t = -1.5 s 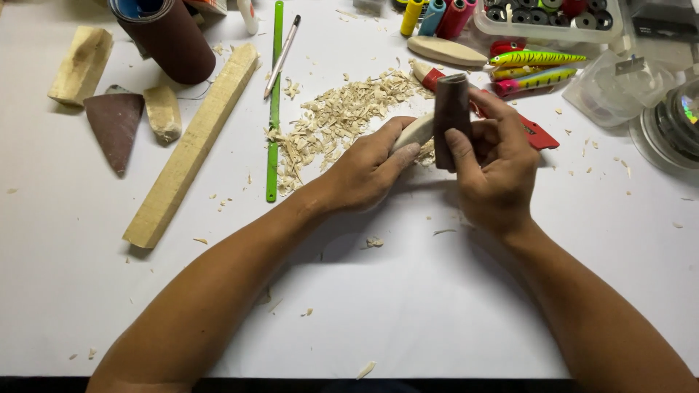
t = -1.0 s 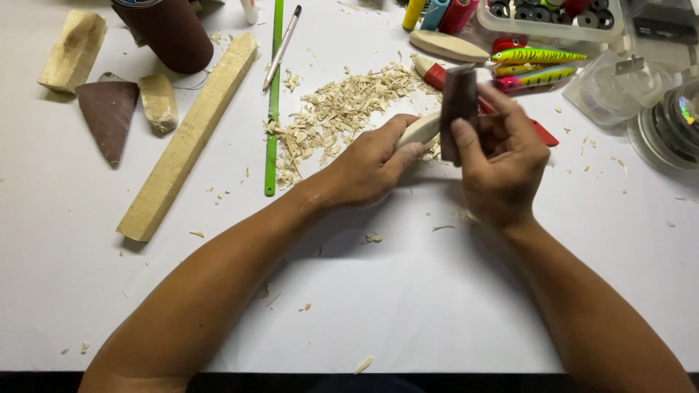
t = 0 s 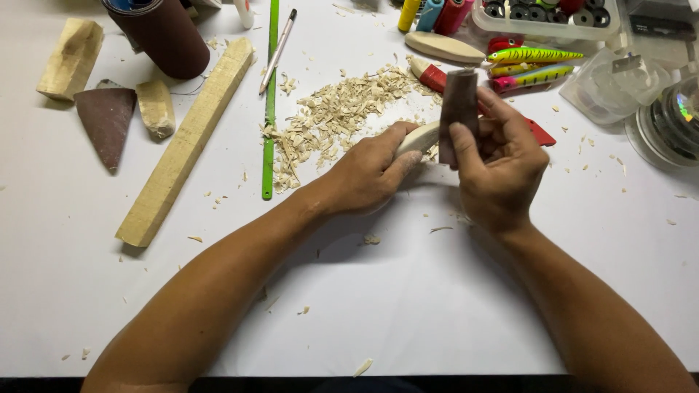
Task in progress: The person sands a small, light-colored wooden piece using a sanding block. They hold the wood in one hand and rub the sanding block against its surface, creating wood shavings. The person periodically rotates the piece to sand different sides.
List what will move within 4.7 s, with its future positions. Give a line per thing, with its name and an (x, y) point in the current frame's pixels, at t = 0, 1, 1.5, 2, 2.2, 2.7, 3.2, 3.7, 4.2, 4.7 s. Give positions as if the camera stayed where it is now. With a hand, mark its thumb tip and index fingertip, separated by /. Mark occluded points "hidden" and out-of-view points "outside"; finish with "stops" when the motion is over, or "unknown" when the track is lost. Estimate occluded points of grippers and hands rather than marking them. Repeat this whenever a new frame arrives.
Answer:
small carved pale wooden lure body: (422, 138) (420, 141) (415, 143) (418, 140) (424, 136) (425, 134) (423, 130) (422, 137) (406, 151) (406, 153)
brown rolled sandpaper sanding block: (458, 117) (452, 124) (442, 133) (447, 125) (462, 114) (464, 109) (460, 112) (454, 121) (429, 140) (429, 143)
left hand: (416, 153)/(424, 134) (418, 152)/(425, 135) (417, 153)/(423, 134) (419, 153)/(424, 135) (421, 158)/(423, 139) (420, 148)/(421, 145) (418, 138)/(420, 146) (410, 127)/(403, 162) (408, 123)/(394, 158) (407, 125)/(396, 158)
right hand: (454, 125)/(475, 87) (447, 132)/(468, 95) (438, 139)/(455, 101) (441, 135)/(460, 95) (457, 122)/(480, 84) (460, 119)/(479, 81) (455, 123)/(478, 84) (450, 131)/(473, 92) (426, 153)/(442, 111) (426, 155)/(441, 114)

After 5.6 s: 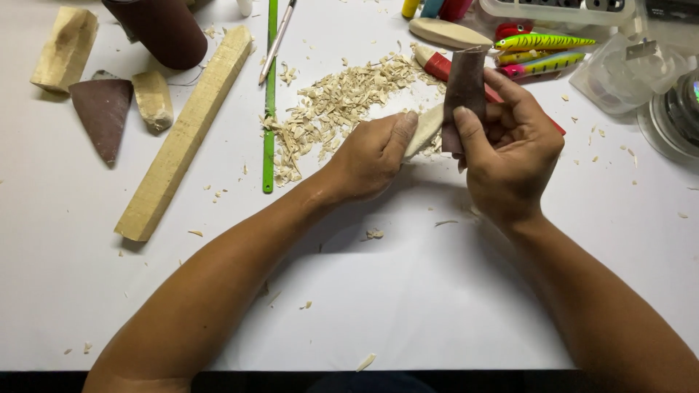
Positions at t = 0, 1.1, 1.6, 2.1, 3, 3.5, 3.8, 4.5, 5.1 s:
small carved pale wooden lure body: (427, 128) (428, 135) (429, 133) (422, 132) (425, 131) (423, 129) (425, 127) (408, 148) (436, 110)
brown rolled sandpaper sanding block: (464, 100) (461, 102) (464, 97) (452, 106) (459, 105) (458, 105) (460, 104) (432, 135) (419, 142)
right hand: (459, 110)/(481, 70) (456, 115)/(482, 74) (459, 113)/(496, 76) (446, 120)/(482, 84) (451, 120)/(483, 83) (451, 118)/(477, 81) (446, 123)/(470, 85) (427, 151)/(446, 116) (417, 158)/(438, 131)

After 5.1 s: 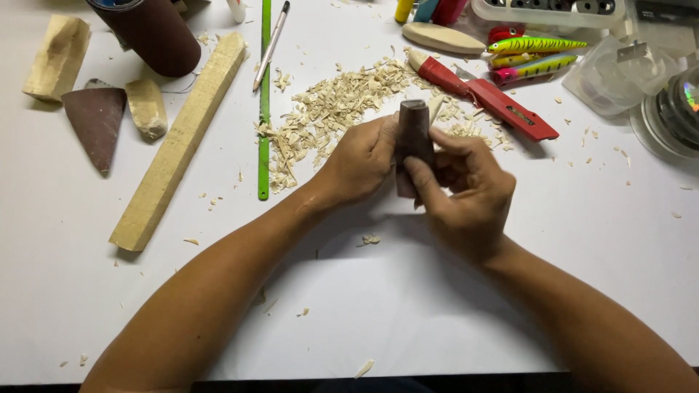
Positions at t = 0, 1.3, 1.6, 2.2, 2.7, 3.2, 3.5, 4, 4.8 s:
small carved pale wooden lure body: (430, 116) hidden hidden (405, 148) (407, 143) (409, 138) (411, 138) (414, 133) (415, 129)
brown rolled sandpaper sanding block: (414, 147) (417, 147) (418, 145) (430, 131) (422, 146) (435, 128) (436, 132) (444, 121) (449, 113)
left hand: (398, 120)/(393, 152) (403, 119)/(408, 144) (403, 121)/(405, 147) (407, 123)/(397, 153) (404, 125)/(400, 155) (406, 121)/(397, 156) (408, 123)/(397, 157) (405, 119)/(391, 156) (405, 117)/(385, 154)
right hand: (412, 164)/(432, 137) (413, 163)/(435, 140) (413, 161)/(435, 139) (426, 144)/(445, 125) (418, 160)/(439, 141) (429, 138)/(452, 123) (430, 141)/(452, 127) (440, 132)/(462, 116) (445, 123)/(469, 108)

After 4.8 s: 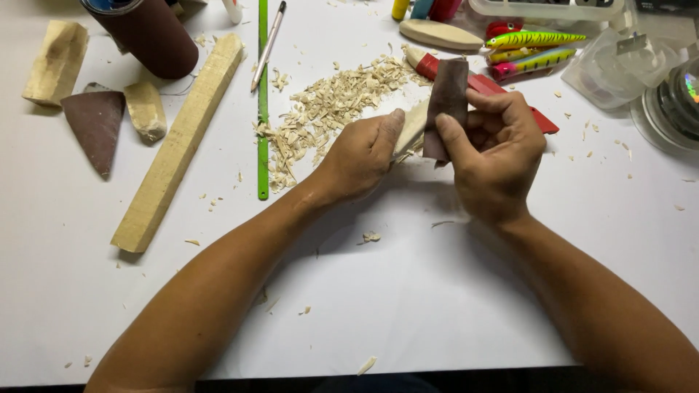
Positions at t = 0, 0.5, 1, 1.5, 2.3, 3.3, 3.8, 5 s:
small carved pale wooden lure body: (413, 126) (403, 141) (406, 143) (415, 133) (412, 134) (408, 139) (419, 126) (411, 129)
brown rolled sandpaper sanding block: (446, 109) (426, 131) (428, 135) (447, 119) (440, 123) (433, 136) (460, 108) (450, 116)
left hand: (402, 114)/(383, 152) (404, 116)/(390, 155) (405, 118)/(385, 153) (409, 120)/(389, 155) (406, 119)/(390, 153) (409, 119)/(389, 156) (404, 116)/(384, 157) (396, 158)/(404, 152)
right hand: (442, 119)/(466, 104) (421, 141)/(441, 127) (425, 145)/(440, 130) (444, 125)/(464, 111) (437, 130)/(459, 117) (429, 145)/(451, 132) (457, 115)/(481, 102) (447, 134)/(474, 113)

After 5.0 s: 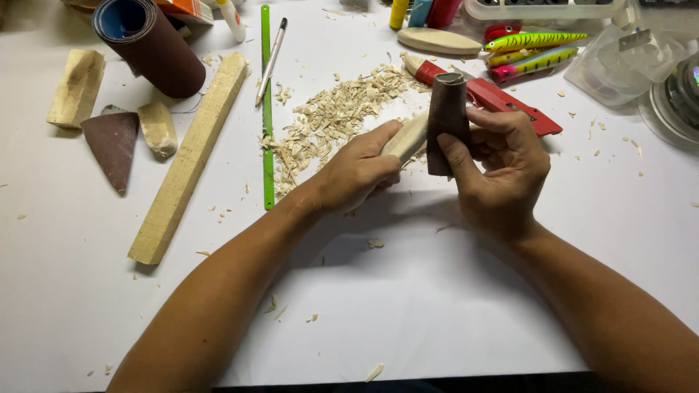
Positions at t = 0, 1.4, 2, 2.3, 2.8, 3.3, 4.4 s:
small carved pale wooden lure body: (410, 138) (412, 147) (409, 153) (414, 153) (414, 154) (412, 153) (413, 144)
brown rolled sandpaper sanding block: (448, 123) (451, 122) (437, 136) (445, 132) (447, 131) (443, 135) (448, 129)
left hand: (396, 166)/(403, 160) (403, 172)/(396, 168) (407, 175)/(400, 172) (408, 178)/(397, 171) (410, 178)/(398, 170) (408, 177)/(396, 171) (403, 171)/(400, 166)
right hand: (446, 140)/(470, 119) (449, 130)/(467, 112) (437, 144)/(452, 130) (443, 139)/(459, 119) (445, 138)/(462, 120) (441, 143)/(460, 127) (446, 135)/(465, 117)

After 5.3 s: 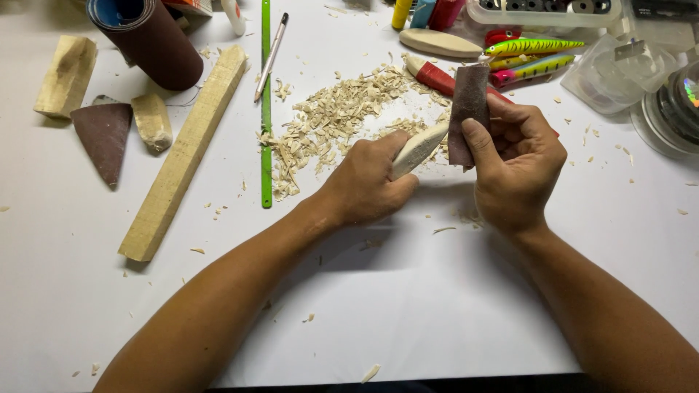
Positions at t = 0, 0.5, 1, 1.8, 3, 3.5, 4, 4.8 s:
brown rolled sandpaper sanding block: (469, 115) (462, 114) (457, 119) (442, 119) (463, 108) (502, 104) (494, 106) (465, 116)
right hand: (467, 122)/(481, 104) (476, 116)/(478, 92) (475, 120)/(466, 100) (430, 144)/(449, 109) (464, 131)/(487, 87) (463, 125)/(484, 104) (460, 124)/(484, 109) (441, 142)/(460, 134)

